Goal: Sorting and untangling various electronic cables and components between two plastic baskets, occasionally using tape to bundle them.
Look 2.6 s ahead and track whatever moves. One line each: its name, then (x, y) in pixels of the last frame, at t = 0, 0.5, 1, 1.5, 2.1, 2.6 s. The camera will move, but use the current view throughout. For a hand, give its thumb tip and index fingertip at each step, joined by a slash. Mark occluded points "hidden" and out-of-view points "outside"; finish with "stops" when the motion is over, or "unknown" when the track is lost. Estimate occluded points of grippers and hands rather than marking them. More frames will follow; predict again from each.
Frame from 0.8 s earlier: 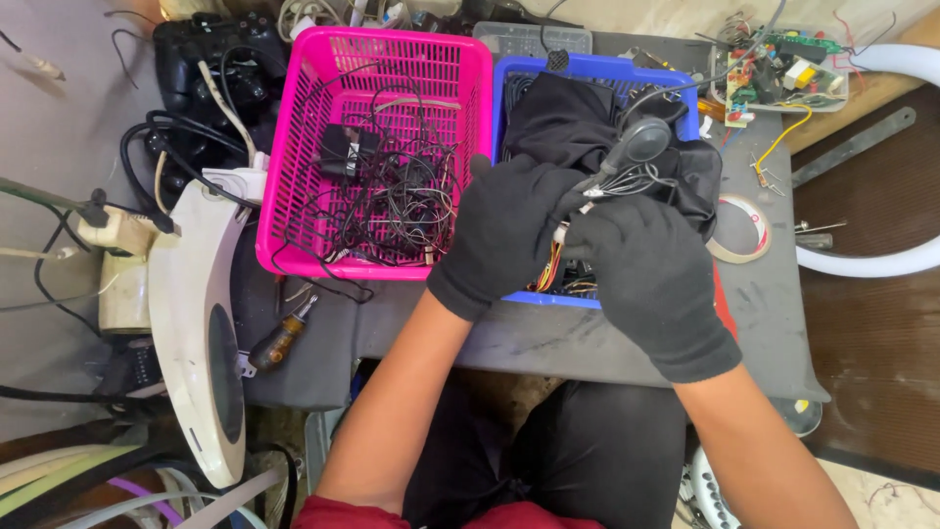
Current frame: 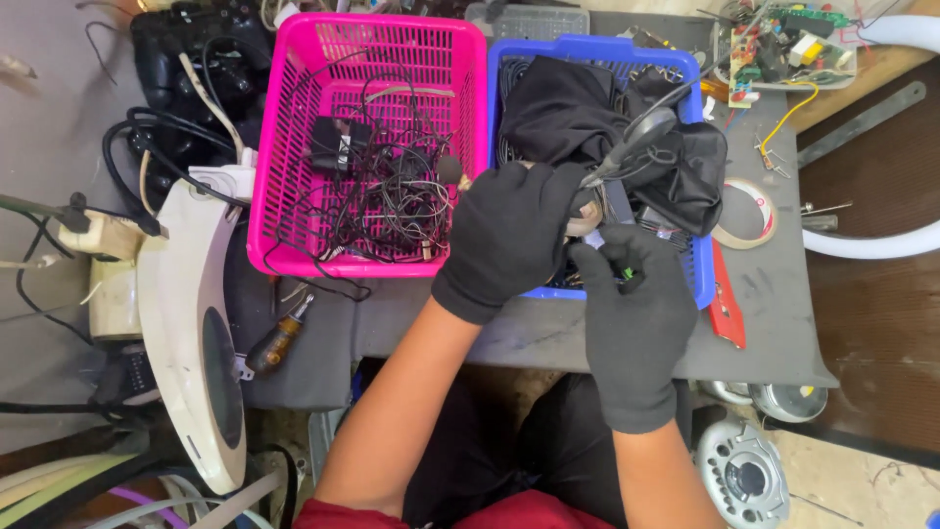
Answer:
bundle of black cables with round inline control: (609, 165) (594, 166) (591, 164) (589, 162) (633, 168) (648, 176)
left hand: (579, 227)/(578, 171) (569, 212)/(571, 165) (580, 186)/(548, 181) (566, 186)/(556, 168) (600, 211)/(605, 188) (593, 203)/(606, 188)
right hand: (576, 239)/(609, 238) (571, 228)/(585, 230) (566, 227)/(566, 233) (569, 236)/(574, 241) (593, 248)/(602, 248) (614, 264)/(617, 259)

